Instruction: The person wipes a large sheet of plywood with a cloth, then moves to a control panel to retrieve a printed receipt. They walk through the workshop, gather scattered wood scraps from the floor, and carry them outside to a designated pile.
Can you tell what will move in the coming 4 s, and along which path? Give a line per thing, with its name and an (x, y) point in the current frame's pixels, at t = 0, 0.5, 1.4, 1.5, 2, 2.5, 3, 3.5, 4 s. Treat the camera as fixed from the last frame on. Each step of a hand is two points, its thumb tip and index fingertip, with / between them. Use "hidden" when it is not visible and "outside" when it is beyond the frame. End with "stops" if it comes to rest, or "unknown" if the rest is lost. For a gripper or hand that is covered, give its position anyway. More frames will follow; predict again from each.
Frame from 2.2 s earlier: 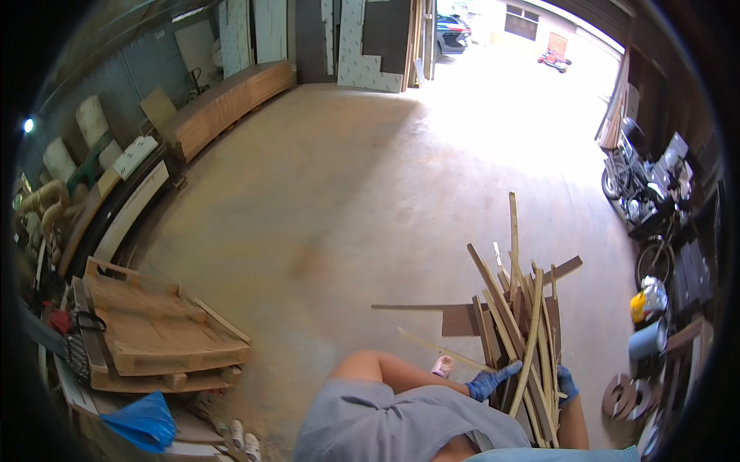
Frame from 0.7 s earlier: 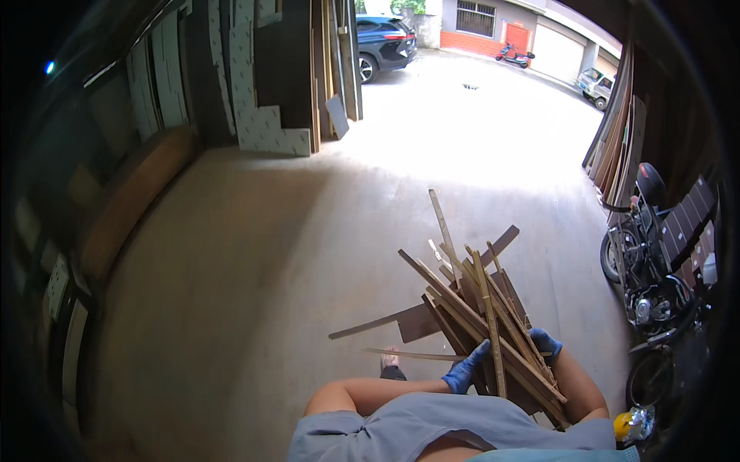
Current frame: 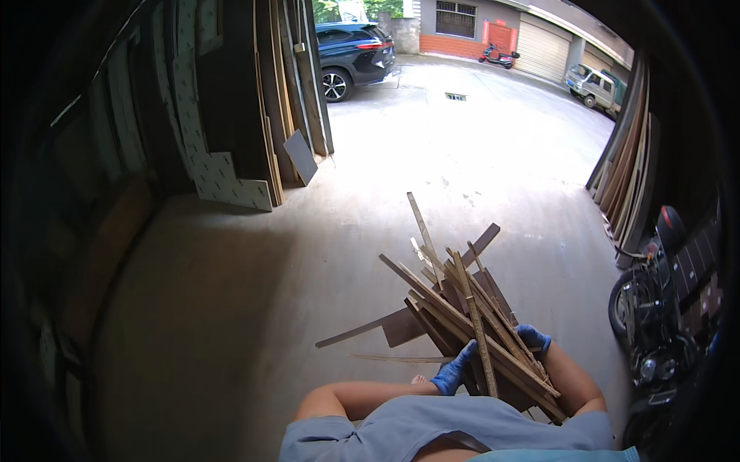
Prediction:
bundle of wood scraps: (465, 318) (429, 197) (411, 118) (405, 110) (398, 93) (377, 84) (359, 77) (334, 79) (305, 82)
left hand: (472, 340)/(482, 348) (424, 192)/(440, 213) (409, 112)/(418, 128) (405, 105)/(413, 120) (397, 88)/(403, 100) (377, 80)/(383, 90) (361, 74)/(365, 82) (337, 76)/(341, 85) (306, 80)/(308, 86)
right hand: (511, 332)/(501, 338) (464, 207)/(456, 214) (431, 119)/(427, 125) (426, 112)/(422, 117) (416, 94)/(412, 100) (391, 81)/(389, 86) (372, 72)/(369, 76) unknown

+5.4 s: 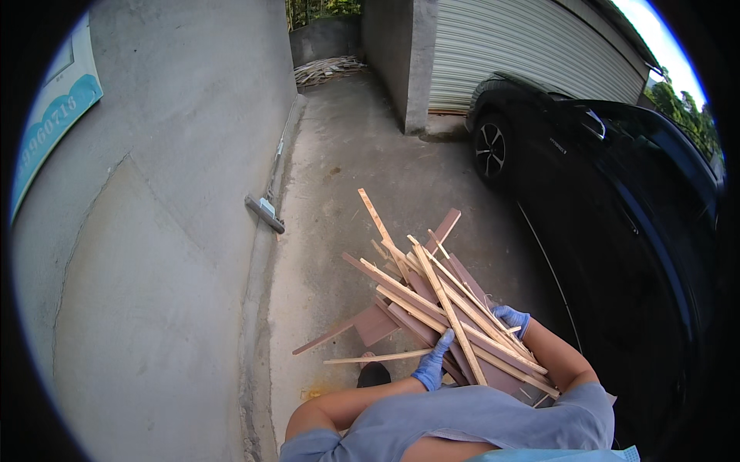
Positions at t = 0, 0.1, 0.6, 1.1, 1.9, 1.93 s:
bundle of wood scraps: (437, 310) (427, 282) (435, 181) (404, 126) (366, 81) (365, 80)
left hand: (449, 332)/(449, 336) (437, 299)/(440, 308) (439, 186)/(438, 202) (411, 127)/(412, 143) (369, 79)/(373, 91) (367, 78)/(372, 90)
right hand: (486, 305)/(471, 313) (477, 286)/(462, 295) unknown

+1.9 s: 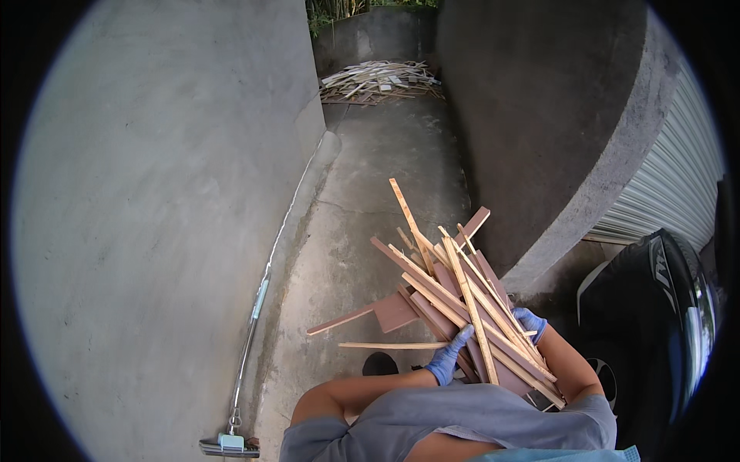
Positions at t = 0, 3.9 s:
bundle of wood scraps: (457, 303) (405, 34)
left hand: (466, 330)/(464, 332) (401, 34)/(400, 39)

